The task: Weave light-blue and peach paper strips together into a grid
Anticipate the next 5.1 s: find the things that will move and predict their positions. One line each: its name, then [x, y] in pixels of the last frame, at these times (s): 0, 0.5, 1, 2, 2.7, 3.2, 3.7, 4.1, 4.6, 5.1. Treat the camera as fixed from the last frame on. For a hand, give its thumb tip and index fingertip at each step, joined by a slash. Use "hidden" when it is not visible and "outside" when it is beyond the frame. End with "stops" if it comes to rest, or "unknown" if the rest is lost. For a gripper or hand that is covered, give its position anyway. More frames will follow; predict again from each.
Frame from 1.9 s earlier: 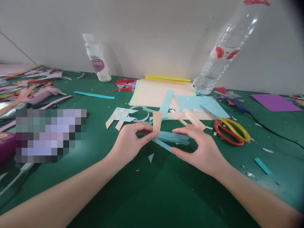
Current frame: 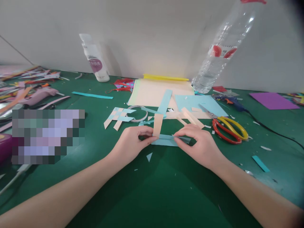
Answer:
light-blue and peach paper weave: [161, 137] [160, 137] [161, 137] [164, 144] [167, 150] [168, 150] [172, 148] [171, 150] [169, 153] [167, 155]
left hand: [157, 137]/[156, 141] [155, 137]/[155, 140] [156, 137]/[157, 141] [159, 137]/[163, 138] [168, 144]/[165, 145] [169, 147]/[167, 143] [167, 151]/[166, 157] [171, 157]/[172, 147] [168, 155]/[177, 149] [168, 157]/[179, 155]
right hand: [177, 138]/[174, 141] [177, 137]/[174, 141] [172, 142]/[171, 142] [169, 148]/[168, 144] [169, 145]/[163, 138] [170, 143]/[169, 148] [180, 147]/[175, 149] [178, 146]/[174, 150] [173, 153]/[168, 160] [170, 158]/[168, 166]

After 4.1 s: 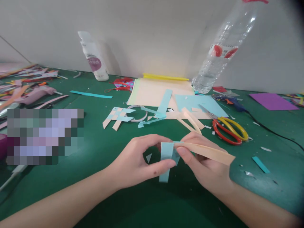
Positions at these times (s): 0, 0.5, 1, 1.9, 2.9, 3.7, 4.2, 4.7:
light-blue and peach paper weave: [172, 152] [170, 156] [168, 158] [136, 123] [145, 136] [150, 141] [153, 144] [143, 115]
folded light-blue paper strip: [155, 117] [155, 117] [155, 117] [155, 117] [155, 117] [180, 123] [203, 122] [207, 127]
left hand: [172, 159]/[173, 149] [169, 158]/[179, 151] [169, 159]/[180, 157] [131, 108]/[134, 112] [149, 121]/[149, 126] [155, 128]/[154, 135] [156, 130]/[157, 137] [138, 113]/[143, 111]
right hand: [180, 148]/[176, 152] [175, 155]/[169, 163] [171, 161]/[169, 169] [178, 137]/[174, 133] [175, 137]/[171, 134] [183, 132]/[184, 117] [203, 120]/[199, 120] unknown

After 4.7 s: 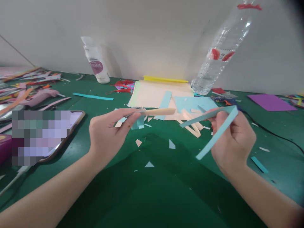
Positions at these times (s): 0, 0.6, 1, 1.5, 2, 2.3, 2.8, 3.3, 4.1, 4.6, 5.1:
light-blue and peach paper weave: [144, 115] [153, 121] [156, 125] [158, 130] [158, 131] [158, 131] [158, 130] [157, 125] [166, 141] [155, 143] [150, 136]
folded light-blue paper strip: [203, 126] [208, 134] [205, 133] [201, 132] [201, 131] [205, 126] [203, 128] [198, 137] [189, 145] [173, 151] [169, 138]
left hand: [139, 114]/[144, 112] [146, 126]/[150, 123] [150, 130]/[153, 128] [152, 132]/[156, 133] [152, 134]/[156, 134] [153, 133]/[156, 134] [151, 130]/[154, 129] [148, 125]/[152, 126] [162, 144]/[165, 145] [156, 135]/[159, 136] [147, 119]/[149, 123]

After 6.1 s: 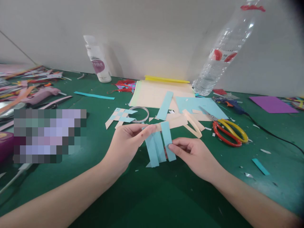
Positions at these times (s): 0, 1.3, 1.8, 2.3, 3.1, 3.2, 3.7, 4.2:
light-blue and peach paper weave: [155, 142] [169, 153] [176, 158] [172, 157] [170, 155] [170, 155] [169, 160] [174, 158]
folded light-blue paper strip: [168, 141] [179, 157] [187, 173] [181, 167] [180, 162] [180, 162] [182, 167] [185, 156]
left hand: [155, 126]/[155, 129] [168, 150]/[175, 153] [174, 156]/[180, 161] [173, 154]/[177, 160] [169, 148]/[175, 152] [169, 149]/[176, 152] [171, 149]/[174, 153] [171, 146]/[171, 148]
right hand: [169, 144]/[165, 154] [181, 152]/[181, 138] [184, 153]/[185, 151] [179, 153]/[182, 149] [178, 151]/[178, 149] [178, 150]/[178, 148] [172, 153]/[172, 152] [183, 141]/[180, 144]

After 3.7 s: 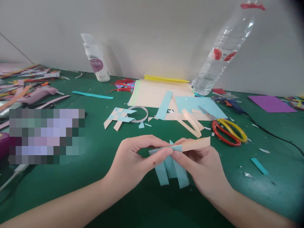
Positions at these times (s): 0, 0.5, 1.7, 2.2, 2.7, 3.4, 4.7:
light-blue and peach paper weave: [168, 161] [172, 158] [161, 140] [163, 156] [166, 165] [167, 166] [163, 157]
folded light-blue paper strip: [181, 168] [184, 157] [171, 138] [173, 155] [177, 167] [177, 167] [170, 161]
left hand: [170, 150]/[173, 154] [170, 146]/[170, 149] [157, 129]/[155, 132] [162, 143]/[165, 139] [162, 143]/[163, 139] [163, 160]/[157, 152] [162, 152]/[159, 138]
right hand: [171, 154]/[171, 153] [183, 141]/[179, 145] [168, 152]/[168, 154] [183, 132]/[183, 130] [179, 139]/[177, 139] [171, 150]/[167, 149] [175, 145]/[172, 143]

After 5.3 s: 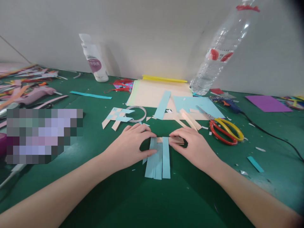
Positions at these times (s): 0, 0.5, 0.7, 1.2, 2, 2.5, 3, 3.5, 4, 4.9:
light-blue and peach paper weave: [158, 155] [162, 156] [162, 156] [163, 158] [163, 157] [161, 157] [161, 157] [159, 158] [160, 158] [163, 161]
folded light-blue paper strip: [166, 158] [169, 159] [169, 160] [170, 163] [173, 163] [175, 164] [172, 154] [173, 158] [172, 158] [175, 163]
left hand: [156, 150]/[156, 139] [160, 153]/[160, 138] [160, 157]/[160, 141] [160, 154]/[161, 143] [157, 153]/[159, 144] [159, 151]/[159, 144] [157, 152]/[160, 143] [157, 151]/[160, 143] [157, 151]/[161, 139] [155, 145]/[157, 141]
right hand: [172, 141]/[171, 139] [169, 146]/[166, 139] [166, 150]/[164, 142] [166, 156]/[162, 150] [166, 156]/[165, 158] [166, 159]/[163, 157] [167, 164]/[165, 166] [165, 178]/[167, 178] [164, 181]/[169, 179] [168, 187]/[158, 155]

